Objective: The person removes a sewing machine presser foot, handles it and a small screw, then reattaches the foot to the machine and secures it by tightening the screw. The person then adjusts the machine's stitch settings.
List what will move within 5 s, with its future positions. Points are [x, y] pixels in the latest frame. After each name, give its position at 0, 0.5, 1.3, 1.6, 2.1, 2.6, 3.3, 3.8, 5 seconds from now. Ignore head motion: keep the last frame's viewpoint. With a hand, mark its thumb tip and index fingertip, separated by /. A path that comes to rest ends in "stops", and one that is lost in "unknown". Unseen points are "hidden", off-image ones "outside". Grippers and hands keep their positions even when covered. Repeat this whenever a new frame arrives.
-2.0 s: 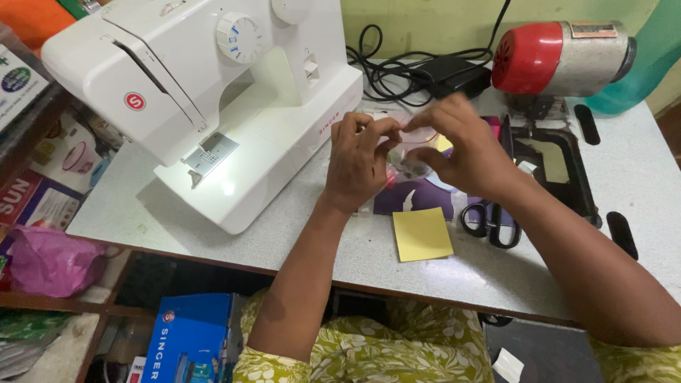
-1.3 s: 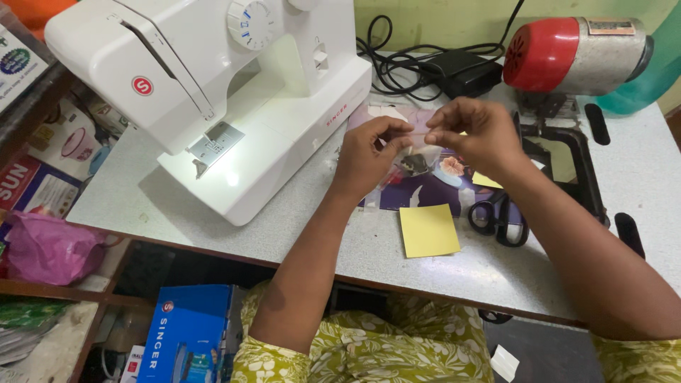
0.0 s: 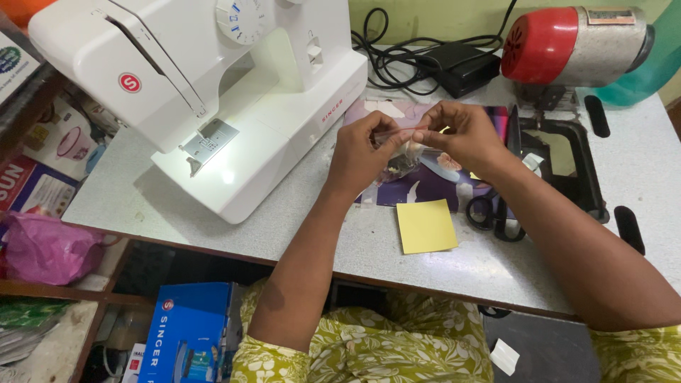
clear plastic zip bag of metal parts: [403, 159] [402, 157] [408, 155] [404, 152] [403, 160] [385, 160] [401, 155] stops
small metal presser foot: hidden hidden hidden hidden hidden hidden [172, 167] [175, 164] [250, 120]
left hand: [408, 134]/[397, 133] [405, 139]/[395, 134] [402, 137]/[393, 131] [389, 135]/[386, 131] [348, 127]/[343, 114] [344, 166]/[339, 160] [149, 190]/[154, 179] [147, 182]/[161, 174] [167, 141]/[165, 139]
right hand: [416, 137]/[423, 132] [414, 143]/[423, 138] [417, 133]/[423, 132] [420, 130]/[430, 129] [421, 123]/[432, 121] [398, 154]/[403, 144] [330, 28]/[358, 5] outside [234, 105]/[231, 105]

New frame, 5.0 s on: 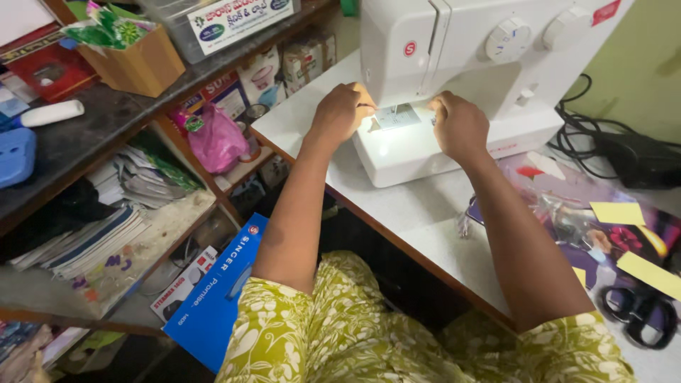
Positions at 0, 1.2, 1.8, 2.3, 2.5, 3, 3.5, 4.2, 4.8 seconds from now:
small metal presser foot: [434, 120] [420, 121] [426, 120] stops
right hand: [439, 103]/[433, 102] [429, 110]/[432, 109] [429, 108]/[432, 108] [402, 81]/[401, 69] [402, 89]/[403, 85] [403, 75]/[400, 72] [412, 65]/[416, 54] [437, 67]/[437, 50] [435, 68]/[438, 51]

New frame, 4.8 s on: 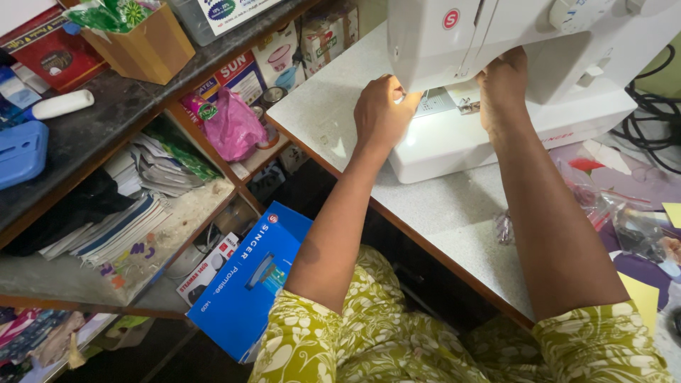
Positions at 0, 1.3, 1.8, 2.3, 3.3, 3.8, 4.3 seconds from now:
left hand: [425, 90]/[410, 93] [370, 86]/[379, 74] [392, 82]/[390, 78] [345, 73]/[348, 67] [419, 91]/[414, 91] [419, 95]/[409, 75] [418, 95]/[409, 86]
right hand: [484, 50]/[488, 28] [476, 54]/[470, 42] [482, 57]/[478, 42] [479, 57]/[477, 39] [478, 56]/[474, 40] [477, 57]/[471, 44] [473, 48]/[474, 34]

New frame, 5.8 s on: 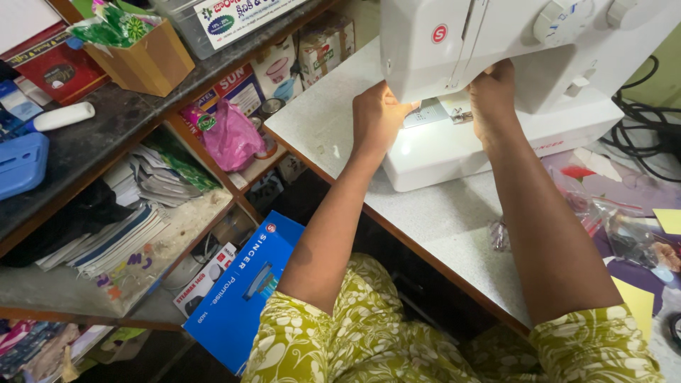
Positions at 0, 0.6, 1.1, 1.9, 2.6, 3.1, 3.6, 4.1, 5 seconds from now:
small metal presser foot: [461, 116] [461, 116] [461, 116] [461, 116] [466, 124] [435, 128] [423, 123] stops
left hand: [420, 105]/[408, 94] [425, 99]/[412, 95] [403, 90]/[400, 83] [423, 104]/[403, 96] [398, 127]/[401, 99] [435, 132]/[423, 125] [422, 113]/[397, 112] [426, 108]/[399, 103] [418, 114]/[403, 109]
right hand: [460, 66]/[462, 48] [467, 70]/[469, 47] [463, 69]/[465, 49] [469, 69]/[471, 46] [463, 133]/[468, 122] [443, 116]/[440, 122] [442, 139]/[430, 114] [431, 132]/[436, 121] [432, 124]/[439, 116]

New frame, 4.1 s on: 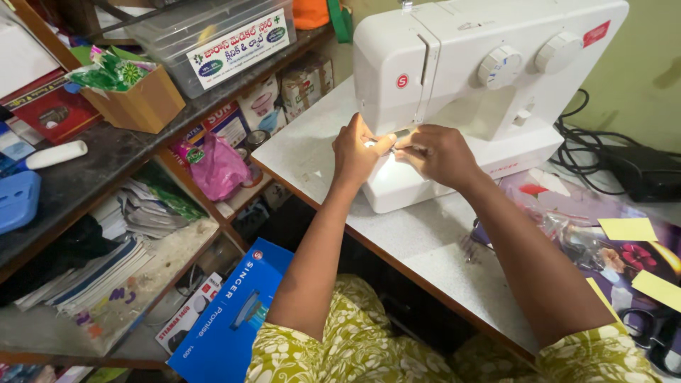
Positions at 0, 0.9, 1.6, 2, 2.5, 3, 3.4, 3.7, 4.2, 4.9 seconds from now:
left hand: [393, 137]/[370, 133] [387, 142]/[374, 138] [384, 149]/[374, 138] [383, 146]/[374, 138] [379, 147]/[373, 135] [389, 143]/[368, 137] [389, 140]/[371, 135] [389, 140]/[378, 124] [388, 141]/[384, 133] [383, 137]/[381, 134]
right hand: [400, 157]/[402, 147] [400, 150]/[405, 143] [619, 7]/[607, 12] [604, 5]/[581, 17] [617, 18]/[588, 14] [651, 30]/[651, 22] [404, 160]/[402, 151] [401, 158]/[404, 152] [405, 155]/[405, 149] [406, 162]/[399, 146]

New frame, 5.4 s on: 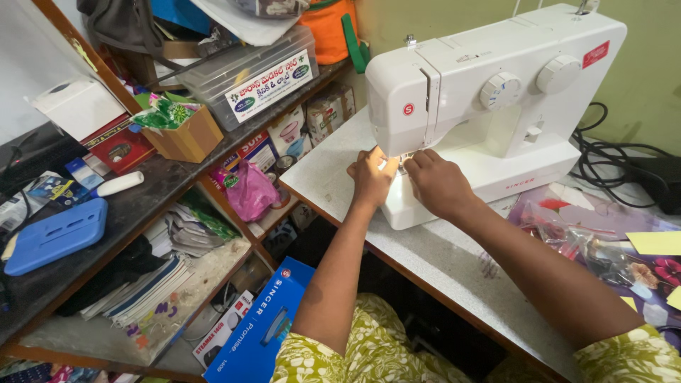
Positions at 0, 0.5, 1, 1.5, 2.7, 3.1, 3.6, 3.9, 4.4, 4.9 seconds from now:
left hand: [398, 158]/[396, 156] [401, 159]/[395, 158] [399, 161]/[395, 158] [395, 163]/[394, 151] [423, 186]/[399, 165] [421, 182]/[401, 168] [424, 179]/[395, 158] [423, 180]/[404, 164] [419, 174]/[407, 158] [421, 170]/[407, 158]
right hand: [418, 179]/[413, 169] [421, 185]/[416, 176] [417, 185]/[412, 174] [420, 176]/[417, 171] [430, 126]/[421, 122] [441, 124]/[439, 109] [440, 130]/[440, 116] stops

